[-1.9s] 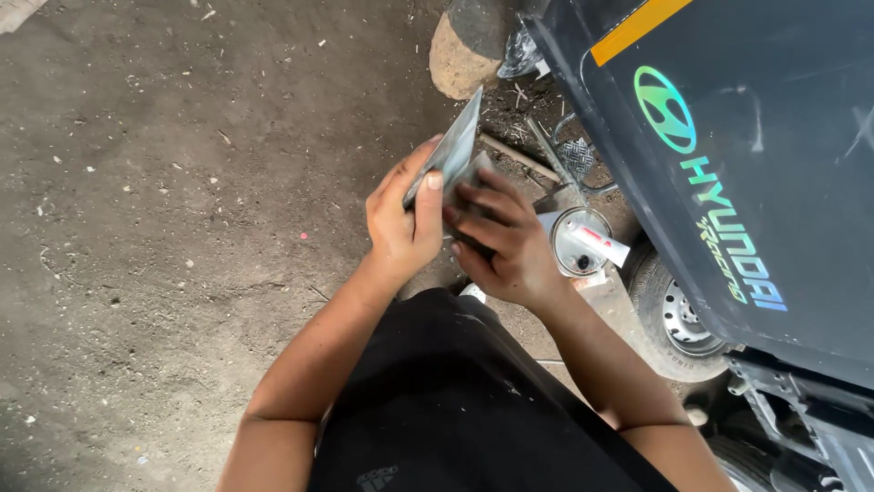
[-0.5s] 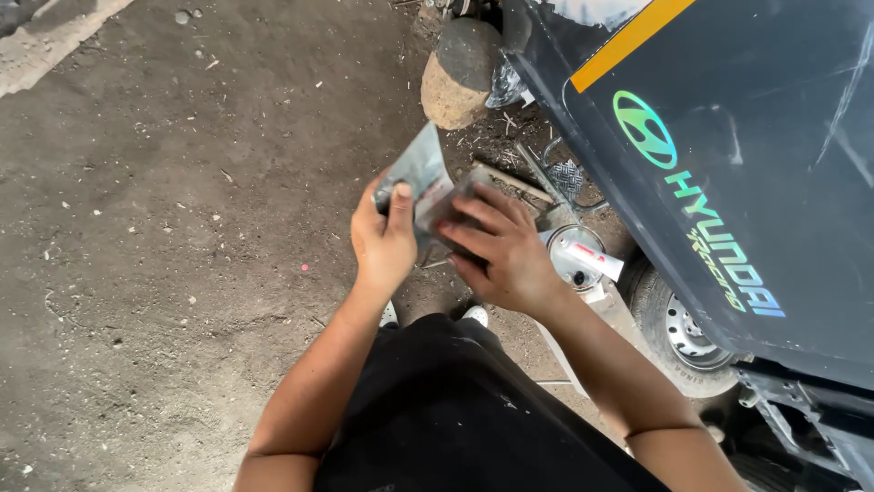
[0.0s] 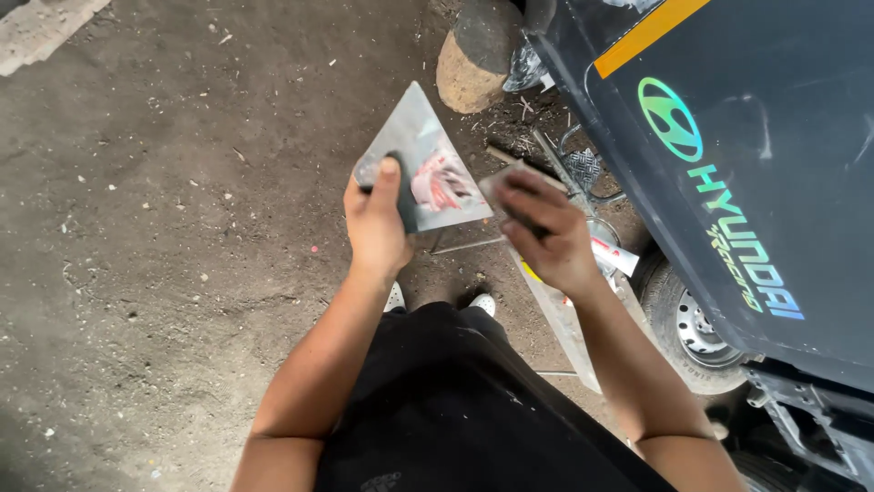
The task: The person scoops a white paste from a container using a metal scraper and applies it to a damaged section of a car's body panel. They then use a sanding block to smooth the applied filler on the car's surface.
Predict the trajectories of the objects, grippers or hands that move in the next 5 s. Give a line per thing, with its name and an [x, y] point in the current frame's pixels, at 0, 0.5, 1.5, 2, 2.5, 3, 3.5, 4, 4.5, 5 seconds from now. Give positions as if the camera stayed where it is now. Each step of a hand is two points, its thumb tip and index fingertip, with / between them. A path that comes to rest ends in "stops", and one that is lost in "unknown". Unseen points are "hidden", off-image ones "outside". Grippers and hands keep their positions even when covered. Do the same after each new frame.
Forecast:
wide metal scraper with pink filler: [421, 167] [431, 161] [428, 171] [434, 168] [417, 170] [454, 151] [423, 165] [427, 153] [430, 161] [434, 177]
small metal scraper with black grip: [519, 200] [465, 211] [486, 182] [474, 185] [496, 217] [468, 196] [503, 209] [482, 194] [481, 185] [494, 191]
left hand: [390, 168]/[397, 160] [412, 184]/[406, 154] [409, 170]/[405, 154] [418, 173]/[415, 157] [385, 158]/[395, 152] [434, 173]/[436, 143] [390, 155]/[397, 150] [411, 164]/[407, 145] [418, 170]/[416, 152] [403, 160]/[416, 153]
right hand: [505, 229]/[500, 193] [464, 259]/[450, 231] [469, 226]/[462, 193] [461, 234]/[455, 201] [480, 249]/[472, 222] [458, 250]/[447, 225] [491, 243]/[483, 216] [472, 244]/[458, 216] [472, 241]/[463, 214] [488, 229]/[481, 188]

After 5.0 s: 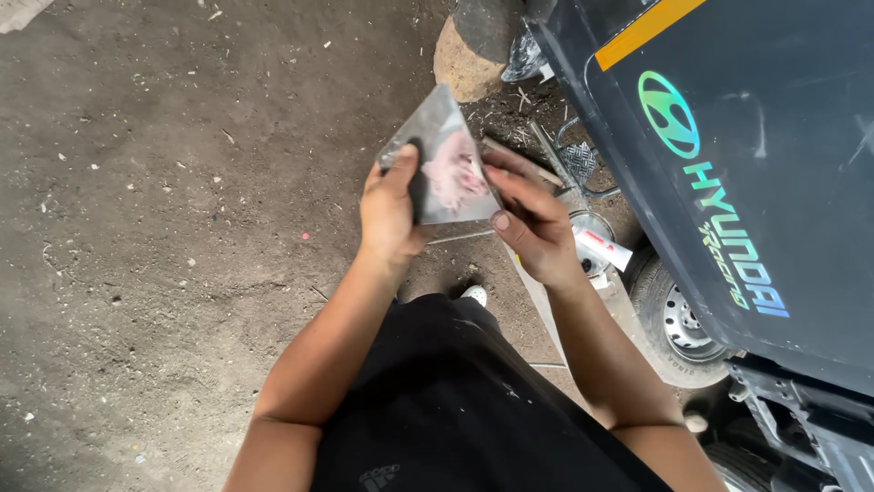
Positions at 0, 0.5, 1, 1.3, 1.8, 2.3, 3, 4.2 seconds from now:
wide metal scraper with pink filler: [441, 164] [457, 143] [407, 116] [417, 157] [428, 155] [424, 132] [432, 154] [409, 139]
small metal scraper with black grip: [503, 180] [484, 170] [483, 181] [508, 183] [484, 169] [457, 184] [522, 158] [480, 175]
left hand: [411, 144]/[424, 138] [442, 169]/[442, 140] [401, 145]/[389, 115] [382, 144]/[389, 138] [401, 164]/[398, 144] [402, 164]/[393, 137] [402, 168]/[399, 148] [397, 147]/[391, 128]
right hand: [494, 218]/[489, 177] [465, 226]/[460, 195] [470, 240]/[464, 209] [496, 224]/[488, 184] [484, 229]/[480, 189] [442, 237]/[437, 210] [510, 200]/[510, 156] [480, 224]/[462, 202]

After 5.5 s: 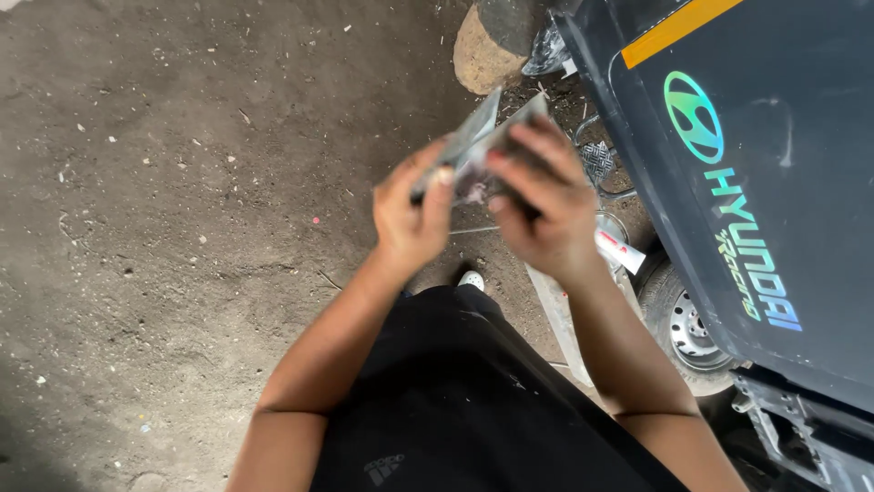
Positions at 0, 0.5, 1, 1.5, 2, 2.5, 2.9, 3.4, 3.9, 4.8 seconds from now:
wide metal scraper with pink filler: [462, 148] [439, 135] [433, 136] [436, 138] [434, 139] [417, 147] [462, 137] [434, 146] [449, 135] [435, 149]
small metal scraper with black grip: [508, 150] [502, 168] [484, 187] [485, 176] [485, 170] [509, 190] [479, 181] [513, 186] [497, 168] [503, 183]
left hand: [435, 163]/[431, 136] [417, 150]/[412, 126] [411, 140]/[409, 126] [419, 145]/[417, 130] [419, 146]/[413, 131] [385, 144]/[392, 135] [441, 160]/[442, 132] [399, 128]/[407, 122] [428, 140]/[421, 121] [401, 132]/[414, 126]
right hand: [495, 195]/[495, 160] [499, 231]/[493, 198] [473, 238]/[457, 212] [468, 232]/[454, 209] [470, 233]/[458, 208] [501, 226]/[491, 189] [470, 233]/[459, 209] [505, 226]/[503, 187] [482, 214]/[476, 185] [499, 226]/[496, 185]

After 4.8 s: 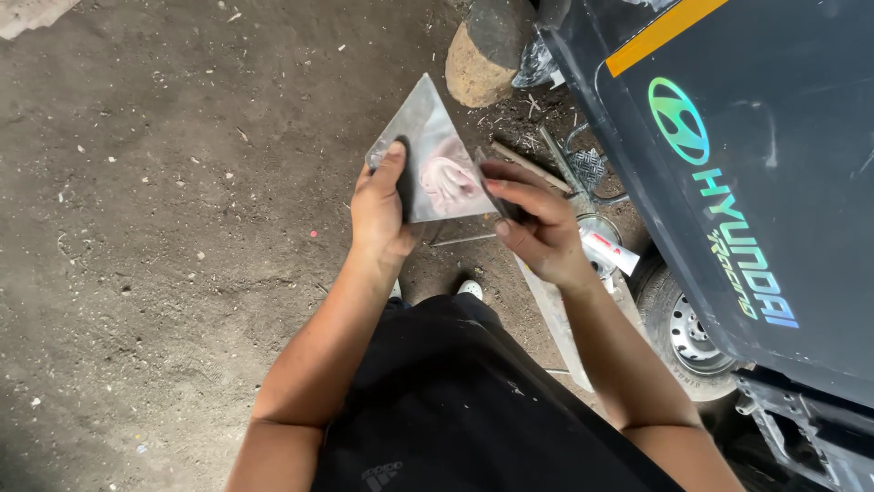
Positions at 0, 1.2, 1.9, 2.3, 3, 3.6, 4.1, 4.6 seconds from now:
wide metal scraper with pink filler: [430, 157] [435, 162] [447, 151] [452, 157] [437, 149] [473, 150] [467, 160] [446, 140]
small metal scraper with black grip: [497, 187] [509, 198] [515, 172] [505, 176] [513, 202] [487, 196] [538, 196] [503, 189]
left hand: [396, 142]/[409, 136] [399, 146]/[410, 141] [433, 156]/[430, 135] [439, 158]/[437, 140] [404, 143]/[412, 133] [459, 177]/[463, 149] [439, 148]/[447, 139] [432, 149]/[426, 132]
right hand: [496, 230]/[490, 189] [507, 230]/[493, 202] [492, 226]/[481, 199] [495, 226]/[484, 206] [501, 240]/[491, 211] [475, 245]/[465, 219] [532, 227]/[530, 181] [493, 235]/[480, 204]

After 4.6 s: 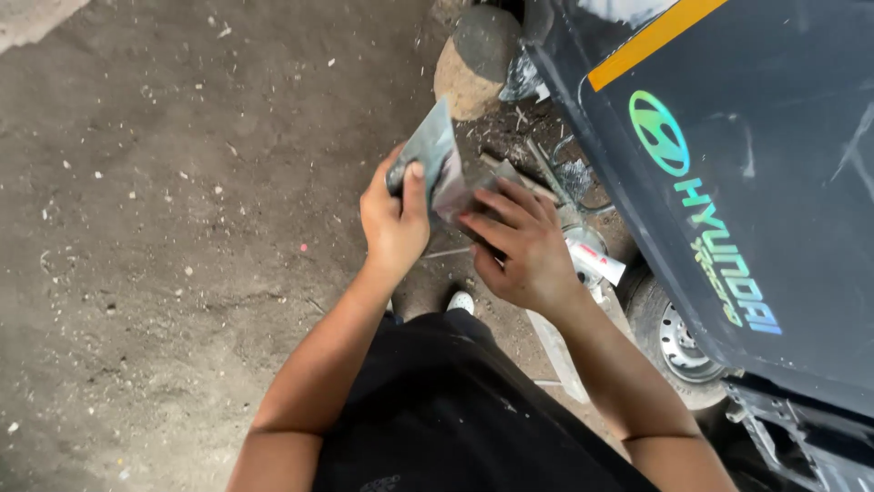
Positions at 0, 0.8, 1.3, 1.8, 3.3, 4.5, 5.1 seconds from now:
wide metal scraper with pink filler: [432, 157] [430, 160] [447, 164] [433, 156] [446, 174] [452, 179] [448, 134]
small metal scraper with black grip: [489, 202] [476, 198] [536, 176] [471, 213] [505, 192] [501, 212] [488, 199]
left hand: [418, 167]/[412, 150] [420, 164]/[418, 147] [420, 166]/[424, 152] [418, 181]/[414, 151] [419, 162]/[421, 149] [427, 164]/[429, 149] [427, 163]/[421, 133]
right hand: [482, 248]/[467, 219] [477, 247]/[462, 216] [527, 212]/[537, 164] [476, 263]/[459, 237] [503, 242]/[500, 190] [502, 275]/[499, 242] [483, 253]/[473, 225]

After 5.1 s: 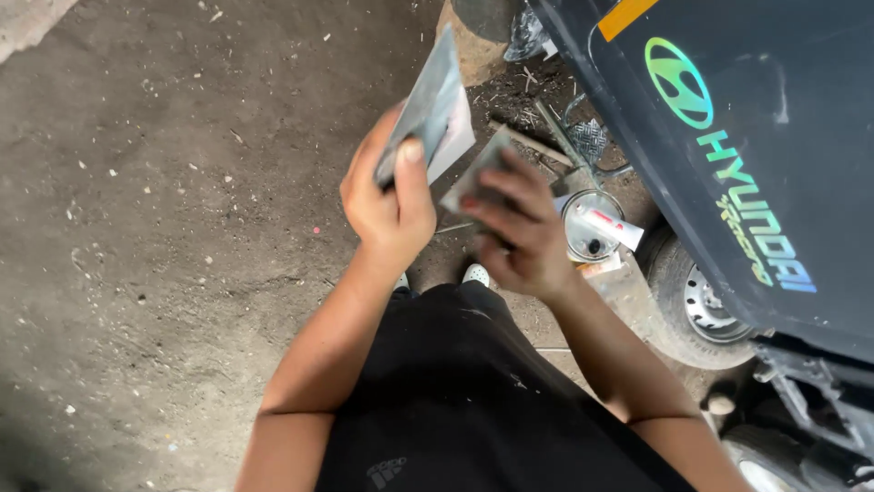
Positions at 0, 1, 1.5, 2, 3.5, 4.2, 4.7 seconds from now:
wide metal scraper with pink filler: [434, 112] [418, 120] [385, 117] outside outside outside outside
small metal scraper with black grip: [482, 178] [462, 192] [473, 134] [408, 30] outside outside outside
left hand: [414, 144]/[407, 113] [406, 147]/[402, 117] [348, 109]/[357, 103] [318, 12]/outside outside outside outside
right hand: [481, 234]/[468, 205] [469, 245]/[448, 224] [472, 169]/[456, 135] [424, 90]/[404, 57] outside outside outside

